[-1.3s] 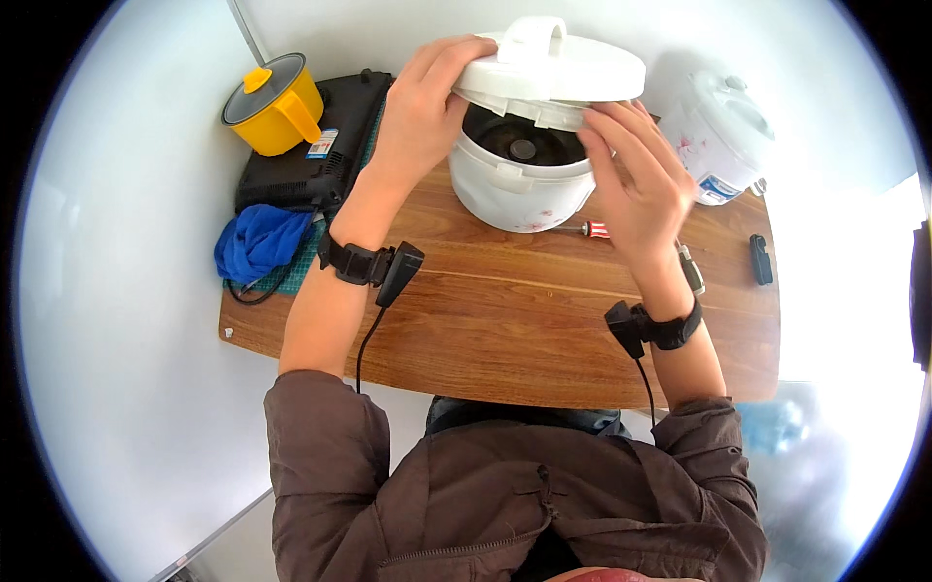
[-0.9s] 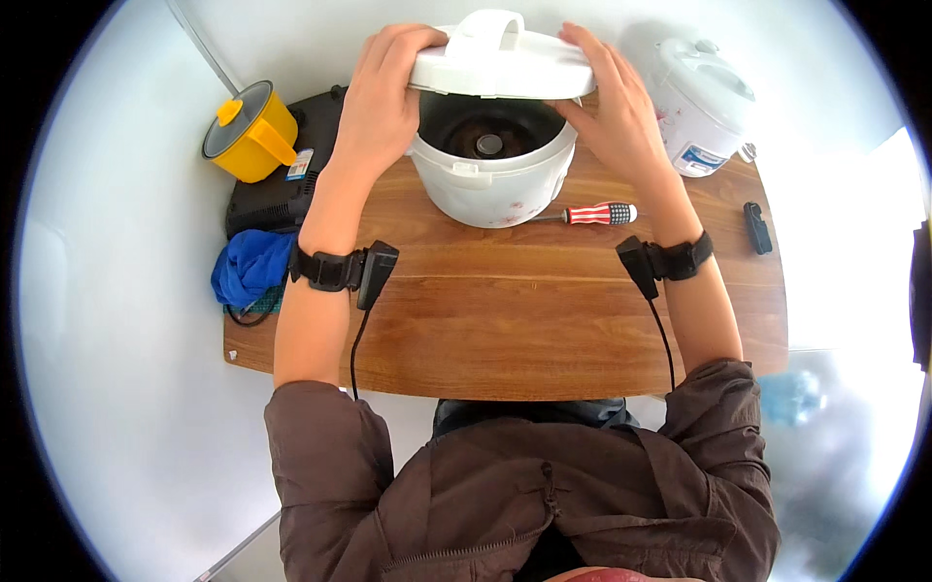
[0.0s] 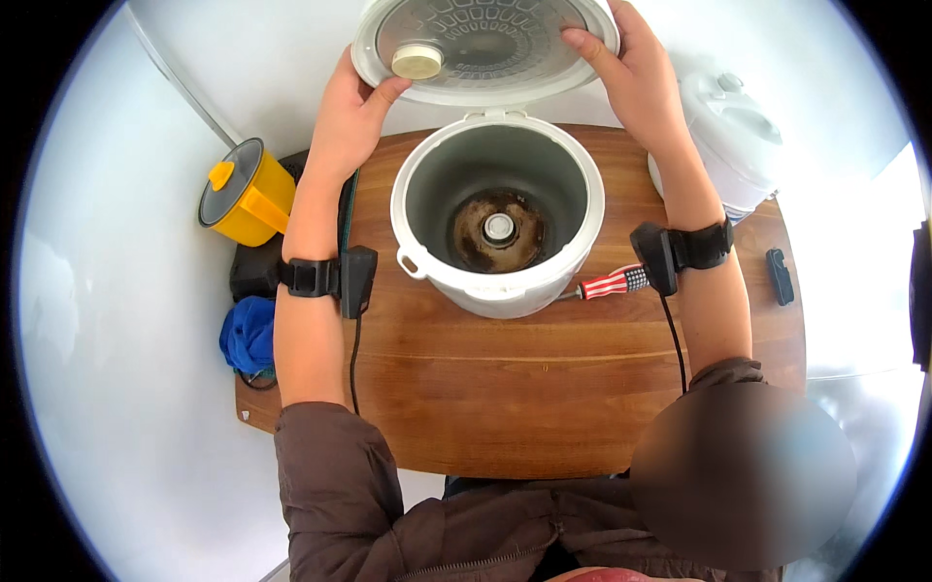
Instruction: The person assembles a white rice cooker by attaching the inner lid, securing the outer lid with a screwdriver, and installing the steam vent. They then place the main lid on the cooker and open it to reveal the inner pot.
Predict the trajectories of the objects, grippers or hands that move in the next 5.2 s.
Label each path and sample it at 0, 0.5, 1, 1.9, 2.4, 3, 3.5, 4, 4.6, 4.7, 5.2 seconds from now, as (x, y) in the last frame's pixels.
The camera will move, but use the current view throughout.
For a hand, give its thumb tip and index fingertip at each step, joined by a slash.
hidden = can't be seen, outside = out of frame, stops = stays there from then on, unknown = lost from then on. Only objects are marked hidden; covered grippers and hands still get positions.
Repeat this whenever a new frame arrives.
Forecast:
white rice cooker lid: (486, 38) (467, 45) (471, 40) (466, 47) (466, 47) (469, 46) (450, 68) (453, 76) (481, 76) stops
left hand: (406, 76)/(391, 43) (400, 86)/(370, 59) (407, 87)/(374, 60) (409, 102)/(390, 72) (410, 98)/(390, 70) (410, 100)/(394, 67) (399, 89)/(377, 67) (386, 102)/(380, 68) (353, 102)/(369, 59) (352, 103)/(366, 60) (355, 114)/(365, 55)
right hand: (573, 30)/(586, 19) (555, 21)/(555, 10) (568, 15)/(560, 9) outside outside outside (505, 53)/(524, 17) (517, 69)/(539, 21) (561, 109)/(571, 52) (564, 109)/(572, 56) (556, 102)/(571, 57)

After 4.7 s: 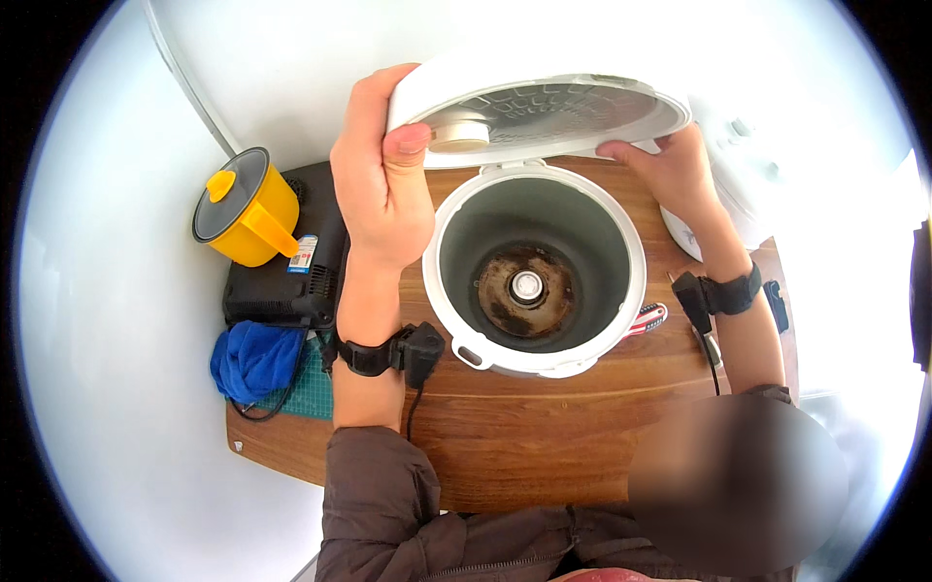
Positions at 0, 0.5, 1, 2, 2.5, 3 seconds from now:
white rice cooker lid: (536, 111) (533, 112) (524, 79) (514, 64) (542, 96) (540, 104)
left hand: (417, 123)/(418, 73) (420, 137)/(420, 66) (426, 141)/(419, 101) (436, 107)/(424, 92) (469, 108)/(454, 93) (458, 122)/(443, 92)
right hand: (600, 147)/(612, 94) (592, 140)/(611, 95) (588, 127)/(599, 91) (558, 104)/(567, 80) (579, 123)/(606, 86) (595, 131)/(604, 106)

